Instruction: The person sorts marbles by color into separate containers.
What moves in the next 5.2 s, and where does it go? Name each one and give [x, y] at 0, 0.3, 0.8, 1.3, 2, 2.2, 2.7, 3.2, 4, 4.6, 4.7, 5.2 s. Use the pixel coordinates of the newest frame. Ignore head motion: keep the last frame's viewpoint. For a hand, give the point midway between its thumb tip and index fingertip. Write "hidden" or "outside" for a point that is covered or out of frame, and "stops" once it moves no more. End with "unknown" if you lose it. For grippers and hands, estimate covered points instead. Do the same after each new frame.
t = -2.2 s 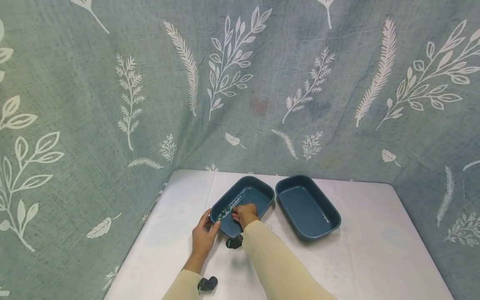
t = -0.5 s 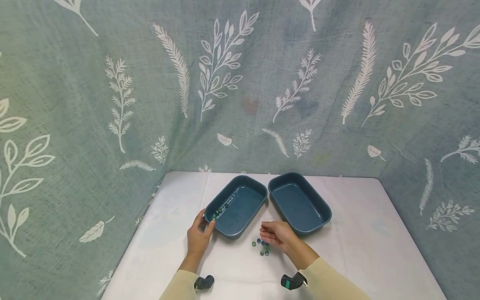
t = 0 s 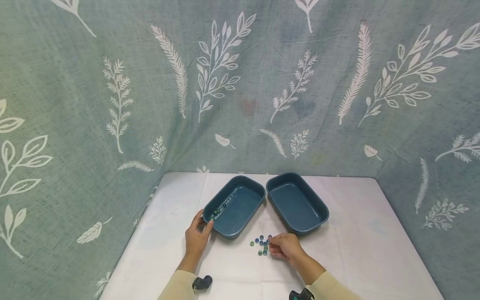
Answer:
green marble: [265, 247] [265, 247] [265, 248] [265, 248] [268, 244] [269, 241] [265, 234] [259, 221] [241, 204] [226, 203] [225, 203] [224, 207]
right hand: [260, 240] [260, 244] [257, 246] [256, 247] [260, 241] [260, 237] [256, 230] [250, 216] [234, 200] [219, 198] [218, 200] [216, 203]

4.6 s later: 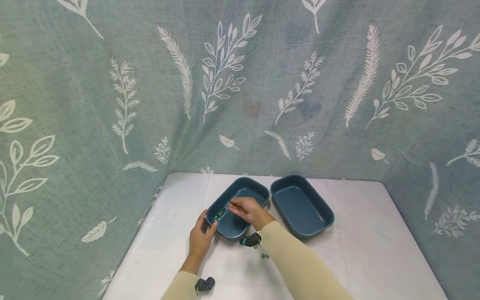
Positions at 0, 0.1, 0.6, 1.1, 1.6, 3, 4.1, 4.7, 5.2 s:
right hand: [223, 200] [222, 201] [220, 205] [224, 204] [226, 205] [239, 205] [255, 251] [255, 253] [248, 253]

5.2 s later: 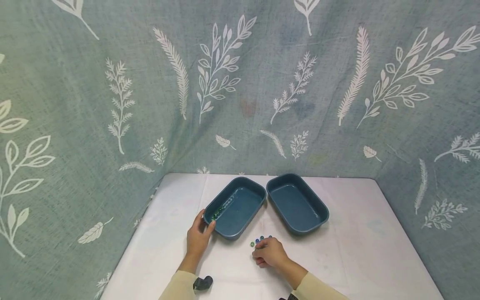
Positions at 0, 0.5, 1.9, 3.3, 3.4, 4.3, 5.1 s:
pair of green marbles: [255, 254] [256, 252] [249, 224] [225, 207] [224, 207] [227, 211] hidden
right hand: [245, 251] [246, 250] [240, 219] [217, 203] stops

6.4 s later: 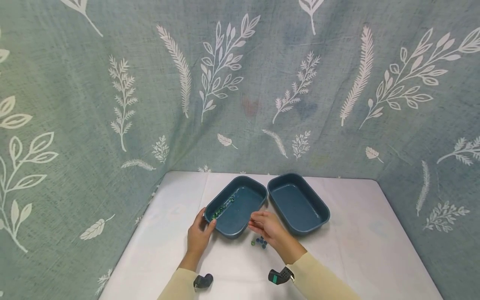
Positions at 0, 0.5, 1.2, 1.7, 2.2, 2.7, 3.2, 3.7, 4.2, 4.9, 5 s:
green marble: [253, 242] [253, 242] [247, 245] [238, 245] [236, 244] [241, 241] [246, 228] [245, 213] [243, 204] [235, 204] [233, 205]
right hand: [242, 215] [247, 231] [241, 243] [230, 245] [229, 242] [232, 239] [237, 227] [236, 212] [234, 204] [227, 199] [226, 199]

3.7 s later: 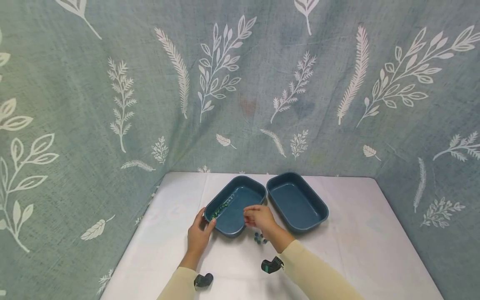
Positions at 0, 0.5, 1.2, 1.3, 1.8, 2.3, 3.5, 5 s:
green marble: [245, 212] [242, 204] [234, 203] [233, 204] [229, 204] [231, 207] hidden hidden
right hand: [235, 211] [233, 203] [226, 199] [225, 198] [223, 199] [226, 203] [227, 199] [314, 218]

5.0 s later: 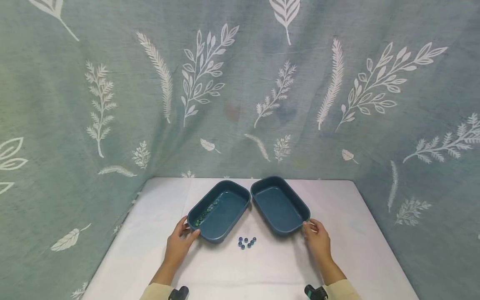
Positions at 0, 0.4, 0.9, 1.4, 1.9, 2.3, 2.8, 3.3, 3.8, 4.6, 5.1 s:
blue marble: [241, 238] [241, 238] [241, 238] [241, 238] [241, 238] [242, 237] [242, 236] [246, 230] [252, 222] [256, 206] [264, 197]
left hand: [185, 222] [184, 229] [207, 249] [229, 245] [230, 234] [234, 237] [234, 237] [238, 230] [243, 222] [248, 205] [256, 197]

